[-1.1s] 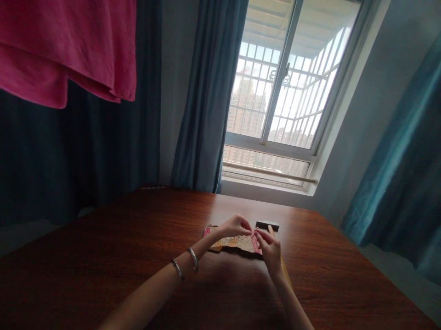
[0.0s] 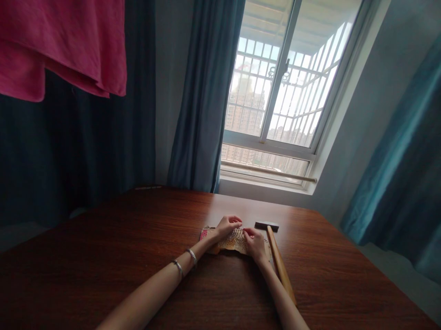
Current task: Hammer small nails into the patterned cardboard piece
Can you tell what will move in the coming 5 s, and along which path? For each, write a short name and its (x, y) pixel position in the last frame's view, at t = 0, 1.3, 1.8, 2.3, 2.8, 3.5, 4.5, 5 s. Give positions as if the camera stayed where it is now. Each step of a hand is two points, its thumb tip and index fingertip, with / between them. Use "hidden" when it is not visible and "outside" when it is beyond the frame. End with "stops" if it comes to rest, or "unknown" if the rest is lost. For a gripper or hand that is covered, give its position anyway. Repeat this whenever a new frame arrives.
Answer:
wooden-handled hammer: (276, 254) (275, 250) (275, 244) (271, 244) (272, 246) (272, 247) stops
left hand: (242, 224)/(242, 223) (242, 231)/(243, 230) stops
right hand: (245, 231)/(241, 231) (275, 245)/(277, 245) (272, 237)/(269, 244) (267, 237)/(263, 241) (265, 238)/(265, 247) (265, 238)/(266, 248) (264, 239)/(265, 249) (267, 235)/(265, 240)

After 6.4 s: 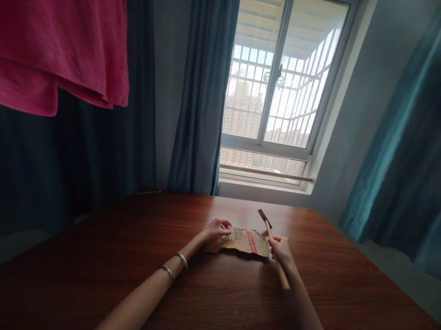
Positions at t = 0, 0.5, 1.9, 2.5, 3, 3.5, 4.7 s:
wooden-handled hammer: (274, 246) (273, 245) (259, 250) (259, 249) (255, 251) (252, 252) (260, 249)
right hand: (268, 239)/(268, 243) (267, 239)/(266, 240) (253, 238)/(252, 246) (253, 237)/(252, 245) (249, 238)/(247, 245) (245, 240)/(245, 248) (253, 236)/(253, 244)

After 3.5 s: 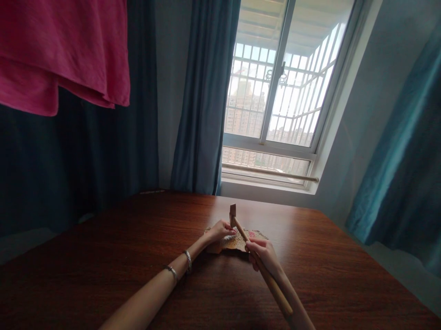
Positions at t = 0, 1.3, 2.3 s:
wooden-handled hammer: (254, 254) (264, 251) (269, 248)
right hand: (248, 242)/(247, 250) (255, 238)/(255, 245) (263, 236)/(260, 240)

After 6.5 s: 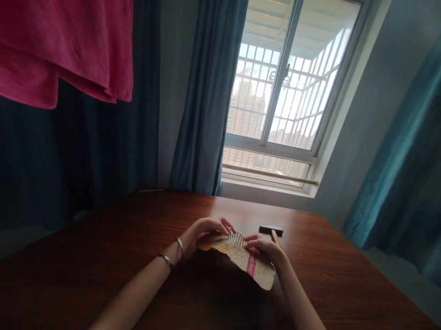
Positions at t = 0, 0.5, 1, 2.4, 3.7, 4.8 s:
wooden-handled hammer: (277, 243) (277, 243) (277, 243) (264, 254) hidden (192, 213)
patterned cardboard piece: (237, 254) (304, 248) (317, 261) (312, 260) (184, 255) (182, 256)
left hand: (228, 237)/(234, 234) (229, 213)/(232, 213) (229, 224)/(232, 224) (266, 248)/(268, 229) unknown
right hand: (246, 247)/(243, 244) (311, 245)/(307, 240) (328, 260)/(326, 259) (322, 257)/(323, 257) (200, 249)/(195, 247) (199, 247)/(195, 247)

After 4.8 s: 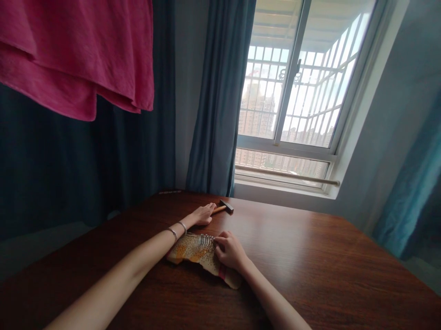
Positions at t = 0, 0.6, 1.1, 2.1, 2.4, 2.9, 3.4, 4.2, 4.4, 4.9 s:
small metal nails: hidden hidden hidden hidden hidden hidden (203, 237) (207, 229) (209, 230) (210, 232)
left hand: (210, 217)/(216, 211) (209, 220)/(213, 221) (201, 236)/(206, 235) (202, 244)/(202, 243) (201, 243)/(202, 243) (202, 243)/(203, 242) (204, 241)/(203, 242) (209, 230)/(205, 235) (208, 230)/(205, 234) (205, 243)/(205, 243)
right hand: (218, 247)/(214, 246) (218, 246)/(217, 246) (224, 242)/(222, 244) (218, 244)/(217, 247) (218, 244)/(217, 248) (219, 243)/(218, 248) (227, 232)/(226, 237) (225, 234)/(227, 237) (224, 231)/(225, 237) (218, 246)/(217, 246)

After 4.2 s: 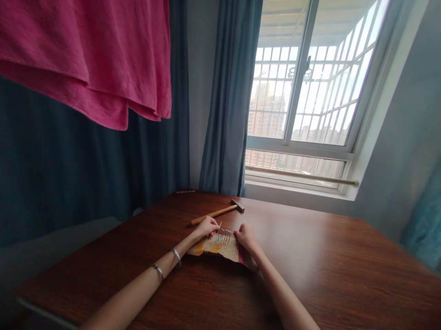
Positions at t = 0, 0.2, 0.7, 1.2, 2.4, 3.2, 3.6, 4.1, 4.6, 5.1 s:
left hand: (222, 226)/(218, 230) (220, 227)/(218, 230) (218, 237)/(218, 238) (219, 234)/(219, 236) (219, 238)/(221, 238) (222, 226)/(218, 231) (221, 233)/(220, 235) (222, 239)/(222, 239) (222, 225)/(220, 229) (223, 228)/(221, 231)
right hand: (236, 231)/(238, 233) (236, 228)/(237, 233) (230, 241)/(230, 241) (230, 237)/(230, 239) (228, 242)/(227, 241) (235, 229)/(236, 235) (231, 234)/(230, 236) (227, 237)/(226, 238) (232, 230)/(232, 233) (227, 238)/(230, 237)

